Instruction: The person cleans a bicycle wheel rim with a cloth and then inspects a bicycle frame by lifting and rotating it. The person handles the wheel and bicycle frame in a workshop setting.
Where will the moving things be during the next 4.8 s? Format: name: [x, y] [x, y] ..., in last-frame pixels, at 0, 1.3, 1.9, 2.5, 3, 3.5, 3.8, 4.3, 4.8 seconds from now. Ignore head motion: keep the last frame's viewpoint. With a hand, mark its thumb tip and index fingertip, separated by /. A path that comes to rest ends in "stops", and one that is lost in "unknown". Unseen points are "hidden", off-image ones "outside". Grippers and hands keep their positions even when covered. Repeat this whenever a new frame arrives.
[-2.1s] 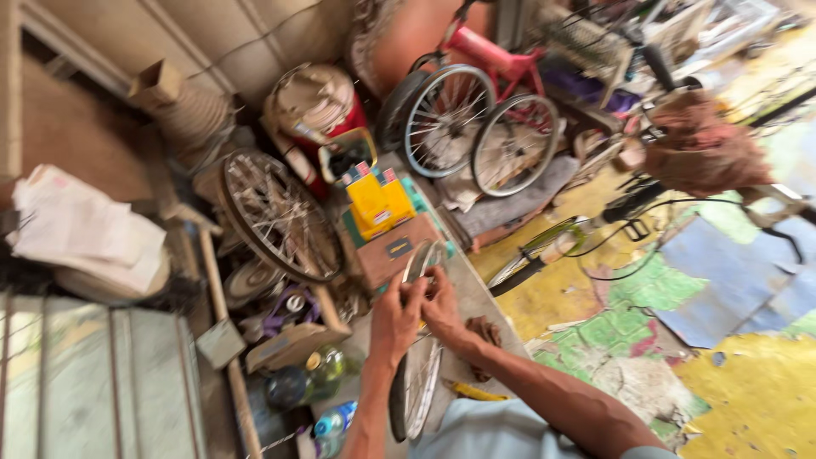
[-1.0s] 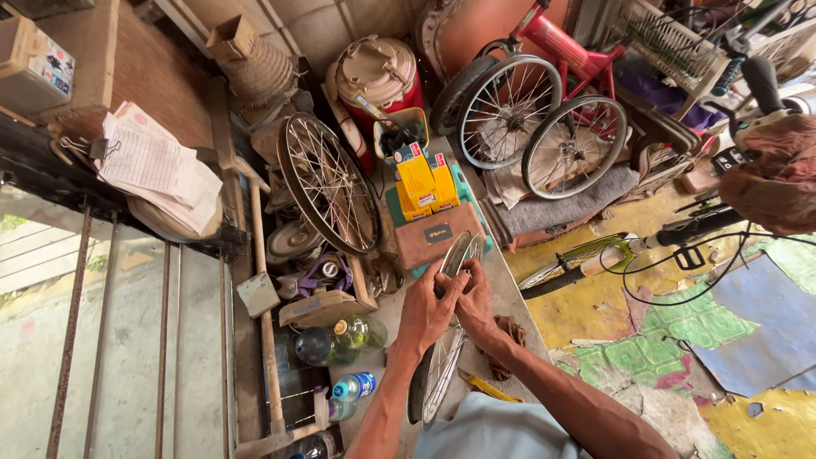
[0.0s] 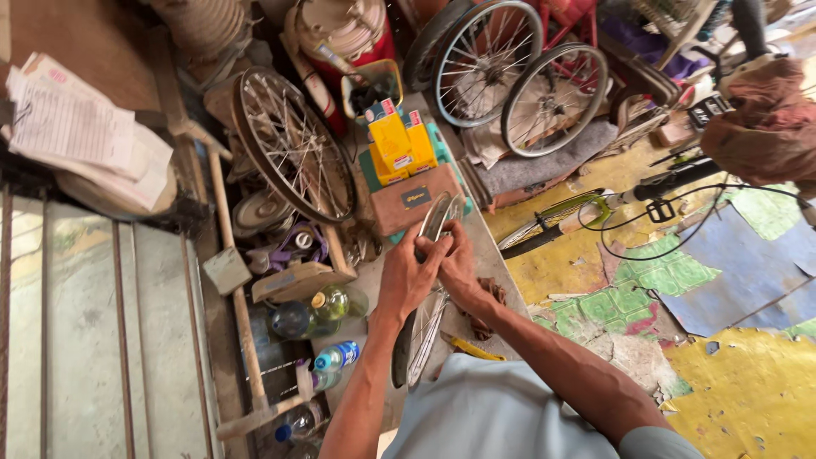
small silver spoked bicycle wheel rim: [426, 293] [418, 301] [417, 302] [418, 299] [409, 285] [432, 293] [440, 301] [429, 297] [427, 288]
crumpled brown rag: [486, 306] [486, 306] [486, 306] [486, 306] [479, 306] [490, 264] [456, 254] [509, 301] [498, 292]
left hand: [448, 240]/[433, 226] [441, 260]/[416, 236] [437, 264]/[414, 238] [435, 260]/[417, 239] [404, 244]/[387, 232] [435, 254]/[418, 245] [443, 255]/[419, 245] [425, 259]/[410, 261] [421, 250]/[406, 254]
right hand: [422, 240]/[434, 233] [409, 253]/[422, 240] [406, 257]/[419, 242] [405, 255]/[417, 240] [475, 310]/[471, 278] [497, 269]/[480, 257] [451, 270]/[450, 262] [488, 308]/[490, 292] [469, 360]/[448, 349]

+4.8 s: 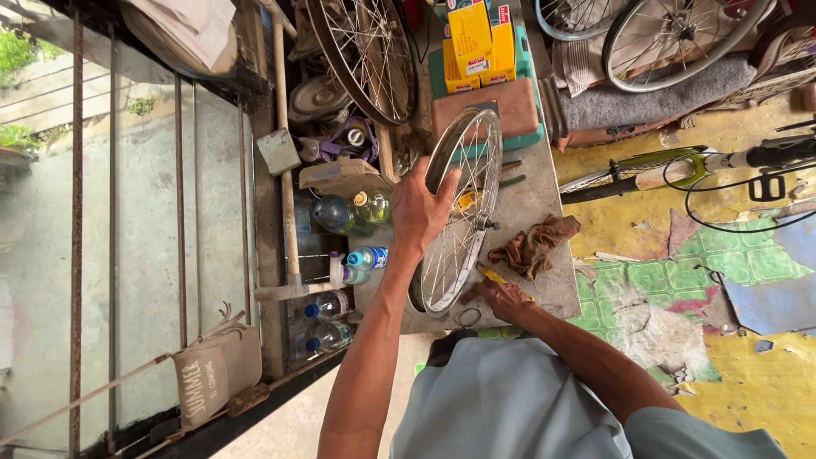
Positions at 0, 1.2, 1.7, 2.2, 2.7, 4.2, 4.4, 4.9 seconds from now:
small silver spoked bicycle wheel rim: [456, 210] [453, 211] [454, 196] stops
small piece of brown sandpaper: [472, 292] [483, 175] [471, 154] [474, 148] [467, 153] [469, 139] [479, 140] [472, 138]
left hand: [459, 169]/[443, 170] [462, 170]/[447, 154] [464, 158]/[448, 139] [464, 156]/[447, 138] [464, 157]/[448, 140] [461, 153]/[447, 137] [468, 155]/[455, 136] [464, 155]/[444, 138]
right hand: [483, 294]/[466, 279] [492, 180]/[490, 180] [474, 152]/[477, 154] [477, 147]/[476, 142] [470, 155]/[467, 147] [467, 150]/[472, 128] [479, 144]/[485, 127] [467, 150]/[472, 126]

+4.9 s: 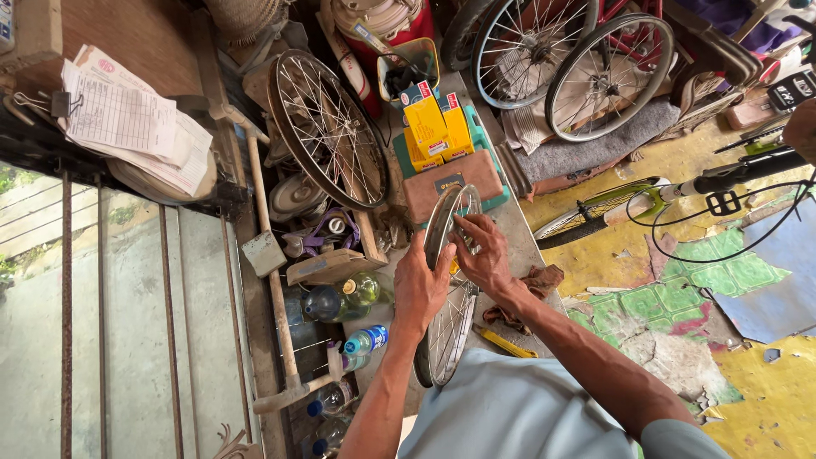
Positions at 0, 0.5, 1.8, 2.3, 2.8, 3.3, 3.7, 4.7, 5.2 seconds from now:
small piece of brown sandpaper: [455, 224] [449, 223] [474, 239] [462, 245] [460, 236] [460, 227] [461, 221] [463, 213] [467, 212]
left hand: [452, 247]/[431, 232] [446, 245]/[429, 232] [453, 238]/[440, 226] [445, 235]/[434, 231] [455, 241]/[438, 227] [458, 242]/[442, 228] [457, 240]/[441, 223] [455, 232]/[439, 226] [461, 232]/[439, 224]
right hand: [453, 236]/[454, 215] [445, 233]/[447, 214] [473, 237]/[479, 231] [467, 244]/[464, 242] [465, 237]/[458, 231] [466, 234]/[459, 228] [466, 224]/[460, 226] [467, 219]/[460, 215] [469, 216]/[463, 220]

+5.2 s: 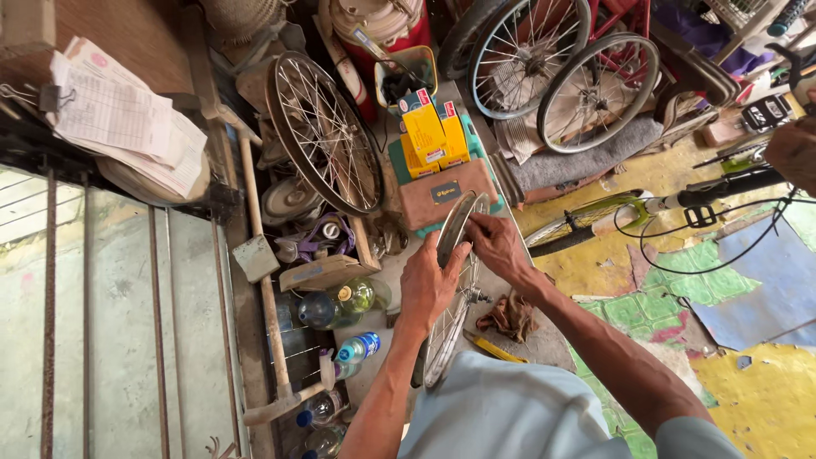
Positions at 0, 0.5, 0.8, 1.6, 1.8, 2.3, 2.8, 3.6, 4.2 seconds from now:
small piece of brown sandpaper: [468, 223] [464, 226] [459, 257] [460, 241] [459, 232] [462, 231] [463, 248] [463, 233] [461, 230]
right hand: [470, 227]/[463, 231] [469, 229]/[465, 236] [466, 259]/[461, 258] [469, 243]/[459, 241] [467, 235]/[458, 229] [470, 236]/[462, 231] [470, 252]/[462, 247] [471, 240]/[461, 233] [472, 244]/[462, 227]

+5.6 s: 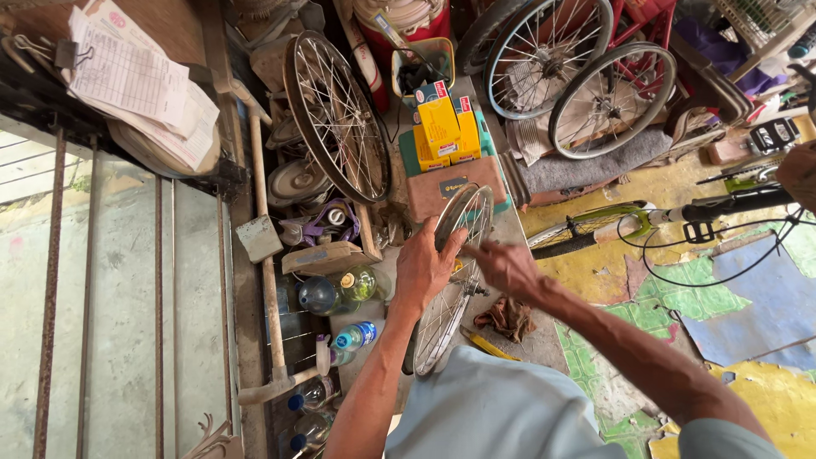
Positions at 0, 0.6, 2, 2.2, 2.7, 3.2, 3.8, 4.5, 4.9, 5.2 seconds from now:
small silver spoked bicycle wheel rim: [447, 279] [445, 280] [442, 280] [445, 282] [453, 303] [447, 316] [433, 311] [431, 309] [425, 312] [435, 313]
small piece of brown sandpaper: [464, 250] [478, 227] [461, 245] [462, 234] [475, 244] [473, 236] hidden hidden hidden [457, 261]
left hand: [464, 231]/[445, 228] [454, 231]/[436, 231] [449, 228]/[427, 221] [455, 235]/[431, 224] [468, 251]/[443, 241] [469, 260]/[445, 254] [444, 252]/[419, 241] [453, 250]/[428, 232] [441, 256]/[420, 241] [444, 255]/[423, 248]
right hand: [480, 252]/[462, 245] [492, 238]/[475, 226] [464, 250]/[457, 241] [463, 240]/[457, 236] [476, 249]/[470, 243] [472, 252]/[470, 238] [450, 251]/[448, 248] [458, 248]/[460, 243] [459, 256]/[455, 241] [458, 258]/[449, 253]

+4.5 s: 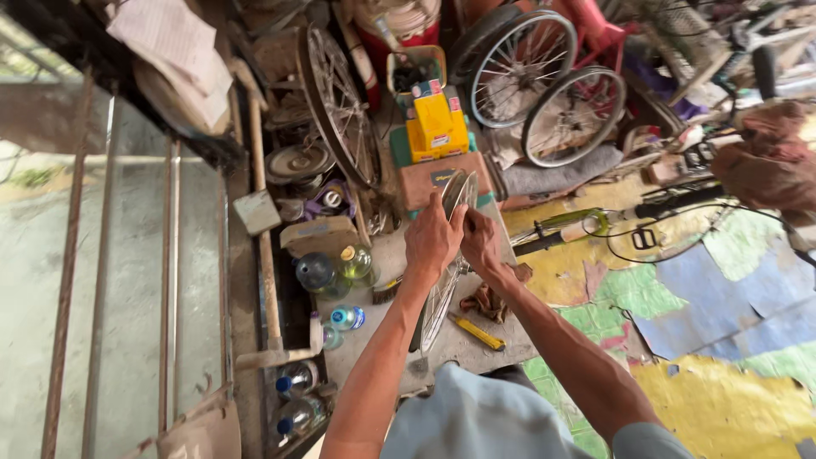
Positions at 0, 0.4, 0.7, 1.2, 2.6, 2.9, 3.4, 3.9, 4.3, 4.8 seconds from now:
small silver spoked bicycle wheel rim: [442, 263] [437, 265] [445, 267] [460, 267] [476, 264] [473, 265] [477, 262] [480, 256] [472, 254] [459, 257]
small piece of brown sandpaper: hidden hidden [459, 229] [473, 228] [503, 211] [489, 251] [482, 252] [490, 222] [497, 198] [476, 217]
left hand: [465, 206]/[440, 194] [455, 210]/[433, 200] [457, 211]/[434, 208] [479, 212]/[451, 206] [508, 229]/[485, 211] [508, 228]/[487, 210] [511, 222]/[485, 208] [513, 213]/[485, 199] [503, 207]/[475, 191] [484, 207]/[463, 186]
right hand: [461, 215]/[461, 213] [462, 223]/[458, 211] [461, 226]/[451, 222] [470, 229]/[470, 233] [518, 214]/[492, 209] [499, 250]/[483, 247] [492, 252]/[478, 249] [498, 221]/[485, 223] [493, 207]/[485, 207] [479, 221]/[473, 210]

